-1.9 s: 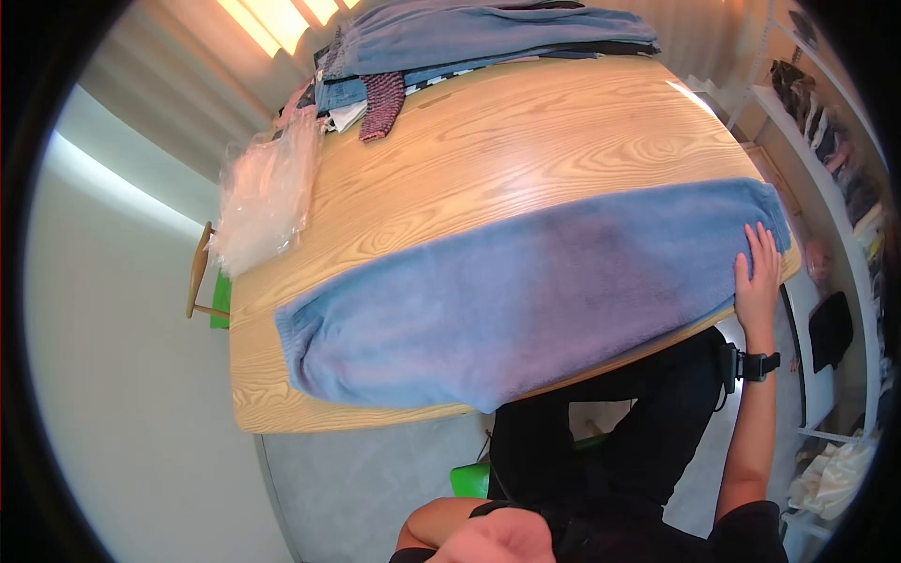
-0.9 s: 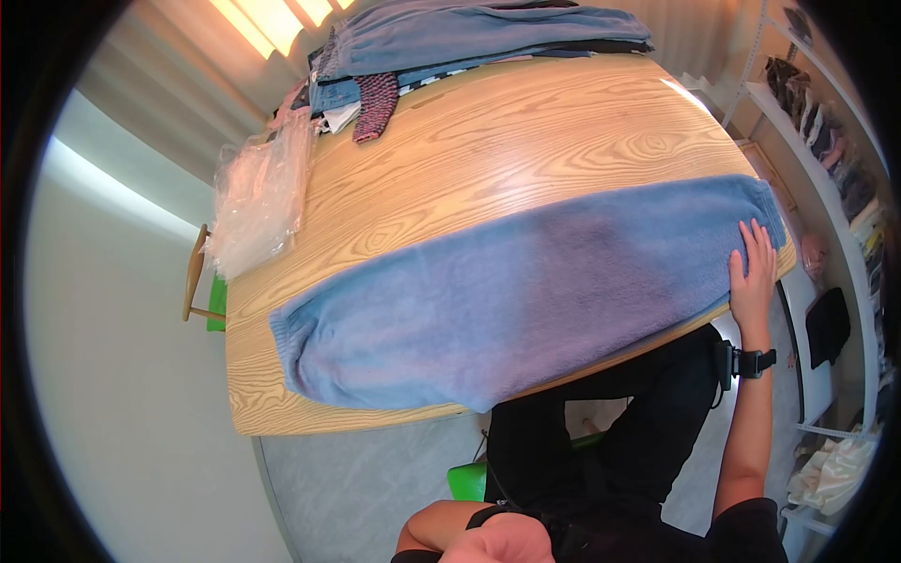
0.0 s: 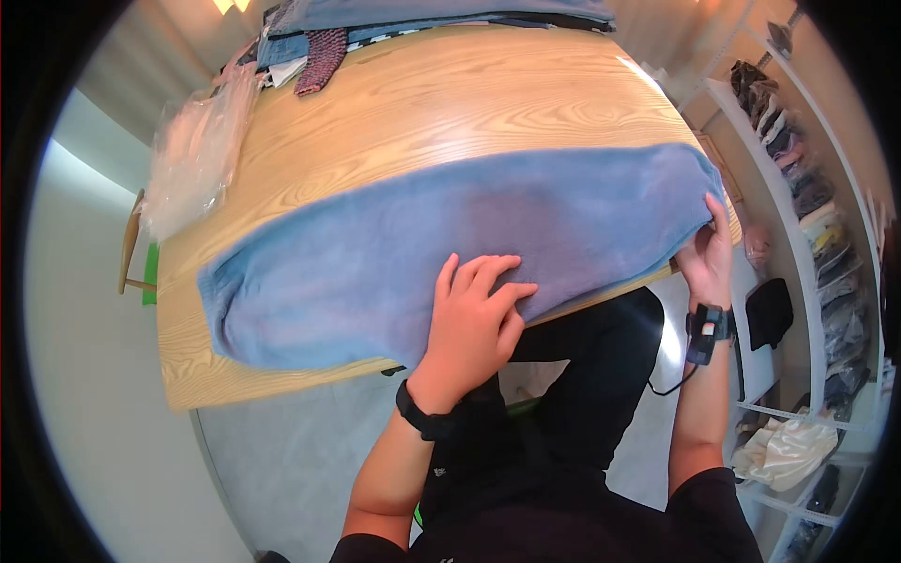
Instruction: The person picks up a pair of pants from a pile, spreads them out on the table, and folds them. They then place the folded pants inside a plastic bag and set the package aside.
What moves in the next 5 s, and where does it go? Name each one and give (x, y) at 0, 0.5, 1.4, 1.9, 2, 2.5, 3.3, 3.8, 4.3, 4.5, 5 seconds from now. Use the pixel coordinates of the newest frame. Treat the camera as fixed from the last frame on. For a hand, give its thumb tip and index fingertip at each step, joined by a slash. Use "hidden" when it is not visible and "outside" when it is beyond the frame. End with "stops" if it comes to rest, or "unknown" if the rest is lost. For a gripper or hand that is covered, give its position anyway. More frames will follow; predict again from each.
blue fleece pants: (458, 246) (436, 245) (416, 254) (433, 258) (445, 260) (422, 249) (400, 268) (399, 269) (400, 269) (389, 271) (400, 269)
left hand: (508, 307)/(526, 290) (428, 311)/(419, 260) (440, 289)/(435, 242) (430, 333)/(422, 287) (404, 341)/(393, 301) (315, 314)/(314, 277) (294, 336)/(271, 293) (302, 332)/(280, 295) (303, 328)/(277, 291) unknown
right hand: (707, 196)/(689, 184) (574, 225)/(586, 173) (642, 227)/(608, 208) (676, 207)/(660, 189) (705, 201)/(687, 181) (425, 297)/(456, 133) (446, 335)/(431, 272) (453, 331)/(441, 266) stops

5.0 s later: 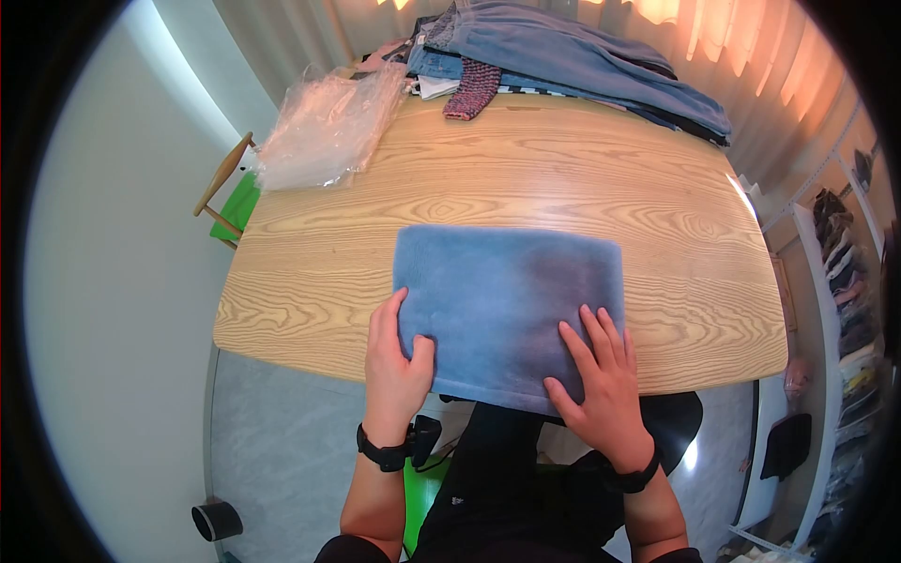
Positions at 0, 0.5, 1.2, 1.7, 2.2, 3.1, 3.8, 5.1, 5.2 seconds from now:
blue fleece pants: (508, 314) (508, 314) (563, 315) (599, 312) (636, 323) (691, 339) (703, 398) (660, 422) (647, 429)
clear plastic bag: hidden hidden hidden hidden (337, 120) (488, 226) (512, 260) (580, 215) (593, 231)
left hand: (417, 337)/(403, 295) (417, 336)/(403, 295) (459, 318)/(450, 281) (300, 137)/(286, 99) (314, 149)/(318, 116) (375, 304)/(379, 304) (466, 296)/(473, 266) (554, 350)/(545, 314) (569, 368)/(569, 329)

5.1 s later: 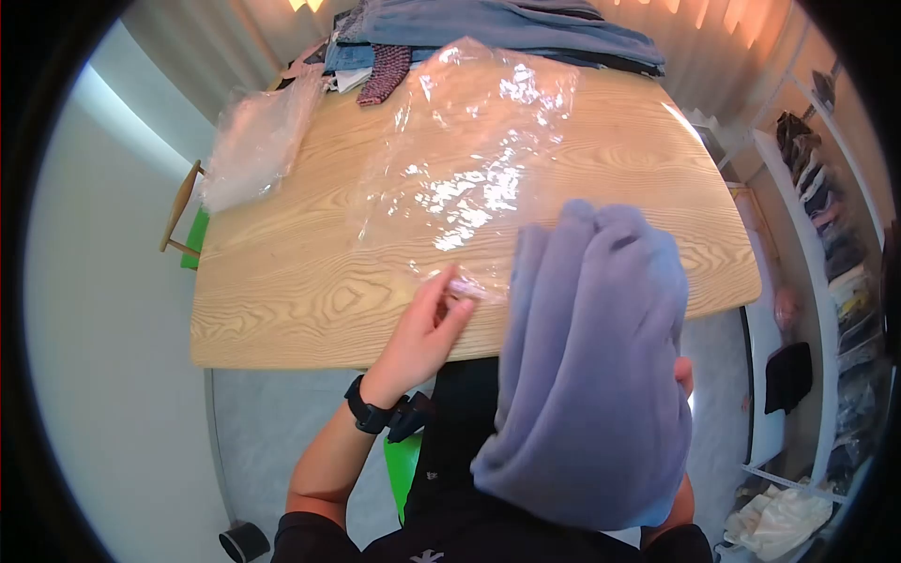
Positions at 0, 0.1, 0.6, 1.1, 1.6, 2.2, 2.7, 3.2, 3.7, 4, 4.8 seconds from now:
blue fleece pants: (591, 369) (577, 378) (483, 432) (505, 395) (482, 413) (483, 382) (473, 398) (472, 405) (497, 367) (526, 346) (514, 352)
clear plastic bag: (467, 166) (475, 178) (503, 191) (499, 197) (466, 190) (458, 207) (436, 211) (458, 210) (536, 195) (504, 217) (490, 228)
left hand: (464, 306)/(454, 272) (474, 321)/(473, 282) (420, 247)/(444, 219) (420, 298)/(459, 255) (419, 308)/(451, 244) (416, 322)/(447, 291) (429, 307)/(481, 278) (475, 333)/(500, 316) (428, 300)/(437, 268) (432, 381)/(460, 368) (469, 387)/(466, 338)
right hand: (612, 343)/(557, 338) (612, 348)/(557, 346) (567, 424)/(506, 432) (572, 392)/(514, 387) (542, 420)/(504, 385) (527, 394)/(506, 359) (500, 389)/(497, 340) (495, 394)/(496, 341) (553, 354)/(536, 320) (587, 336)/(543, 318) (588, 324)/(548, 307)

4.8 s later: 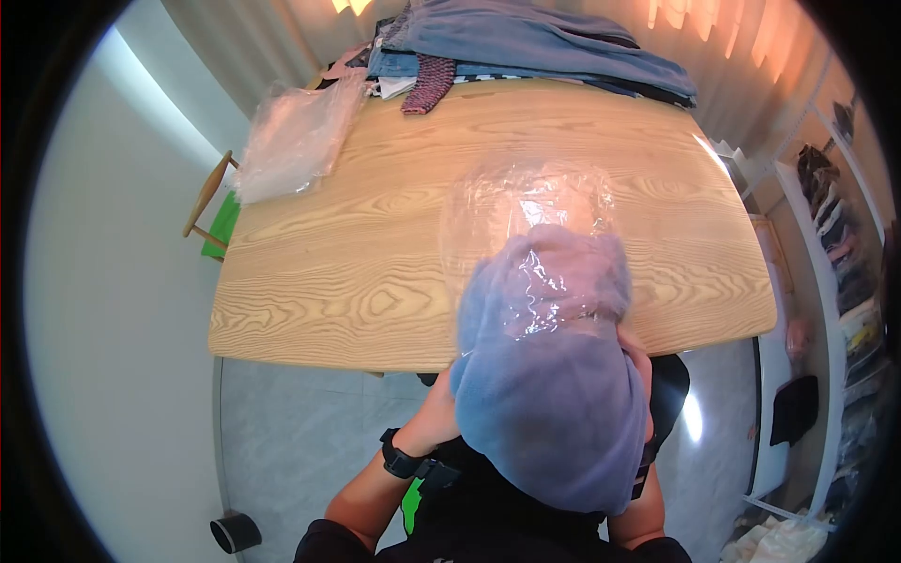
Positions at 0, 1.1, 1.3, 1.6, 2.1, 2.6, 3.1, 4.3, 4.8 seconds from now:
blue fleece pants: (549, 366) (544, 354) (531, 317) (533, 322) (555, 277) (511, 241) (418, 262) (277, 287) (277, 285)
clear plastic bag: (535, 246) (541, 262) (517, 253) (522, 274) (543, 263) (509, 243) (417, 260) (279, 286) (278, 288)
left hand: (506, 396)/(506, 350) (472, 374)/(486, 361) (483, 370)/(492, 353) (477, 369)/(489, 356) (499, 366)/(516, 357) (457, 360)/(484, 355) (330, 322)/(300, 268) (303, 372)/(304, 343) (328, 359)/(305, 315)
right hand: (625, 342)/(589, 325) (605, 370)/(589, 315) (603, 345)/(601, 297) (586, 380)/(589, 316) (631, 370)/(592, 338) (533, 315)/(514, 308) (599, 370)/(585, 335) (572, 318)/(570, 291) unknown

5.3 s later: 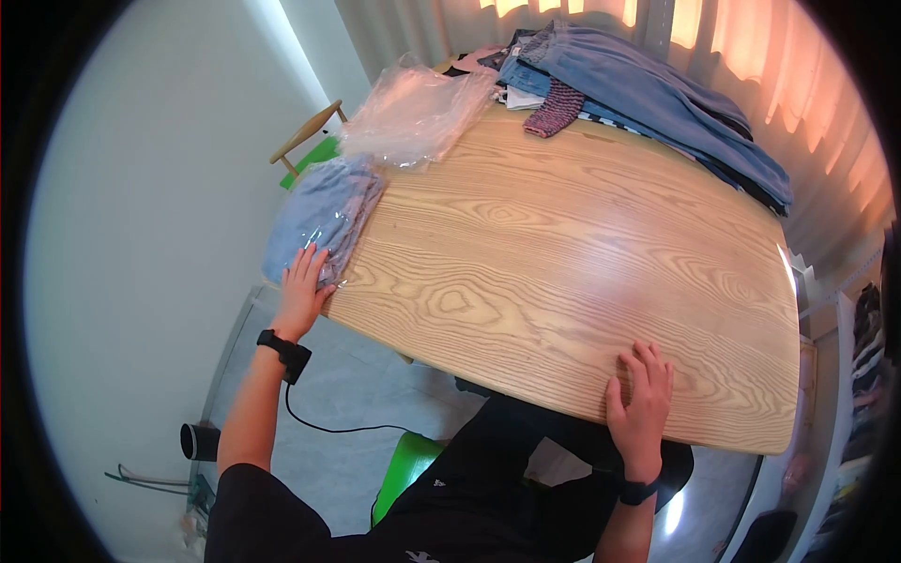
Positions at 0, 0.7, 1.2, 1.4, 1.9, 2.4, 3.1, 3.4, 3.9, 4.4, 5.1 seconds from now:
blue fleece pants: (636, 93) (636, 93) (636, 93) (636, 93) (636, 93) (636, 93) (638, 99) (645, 97) (641, 106) (644, 112) (664, 120)
left hand: (330, 289)/(324, 252) (342, 294)/(339, 247) (569, 232)/(577, 232) (607, 201)/(614, 208) (618, 143)/(624, 145) (594, 96)/(612, 106) (612, 95)/(607, 94) (607, 98)/(602, 101) (586, 77)/(590, 82) (569, 87)/(554, 75) (568, 90)/(556, 79)
right hand: (620, 382)/(628, 359) (629, 380)/(635, 357) (682, 285)/(677, 278) (676, 247)/(676, 239) (676, 187)/(676, 180) (677, 156)/(685, 148) (686, 140)/(697, 135) (706, 142)/(717, 143) (738, 153)/(750, 156) (759, 166)/(771, 172) (759, 179)/(772, 184)

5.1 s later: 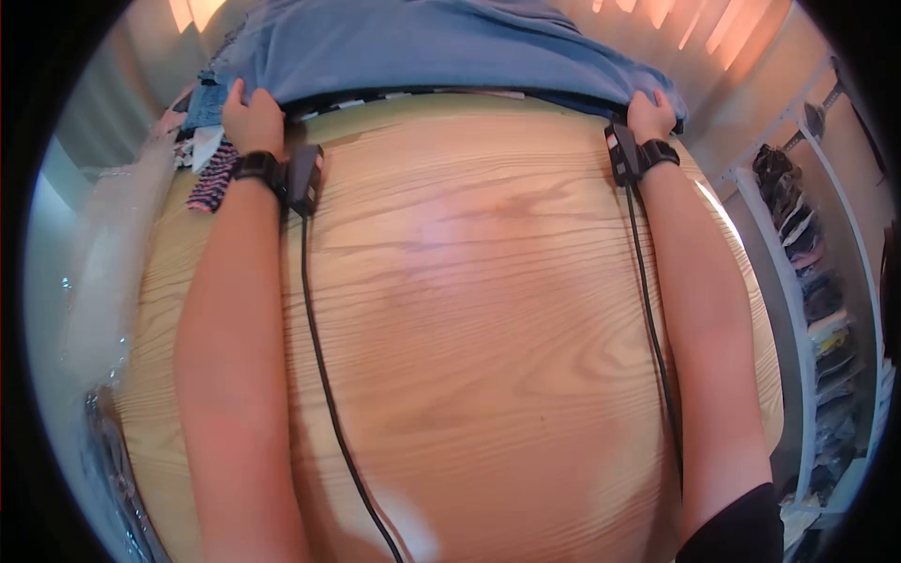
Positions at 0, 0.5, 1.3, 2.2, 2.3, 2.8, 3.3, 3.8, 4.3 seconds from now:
blue fleece pants: (443, 49) (408, 99) outside (395, 546) (395, 546) (409, 429) (417, 454) (468, 455) (489, 446)
left hand: (258, 90)/(240, 81) (209, 259)/(186, 227) outside outside outside (526, 351)/(455, 244) (594, 411)/(556, 341) (650, 389)/(591, 351) (698, 389)/(674, 322)
right hand: (638, 92)/(655, 92) (690, 199)/(698, 184) (727, 506)/(749, 458) (707, 478)/(729, 436) stops

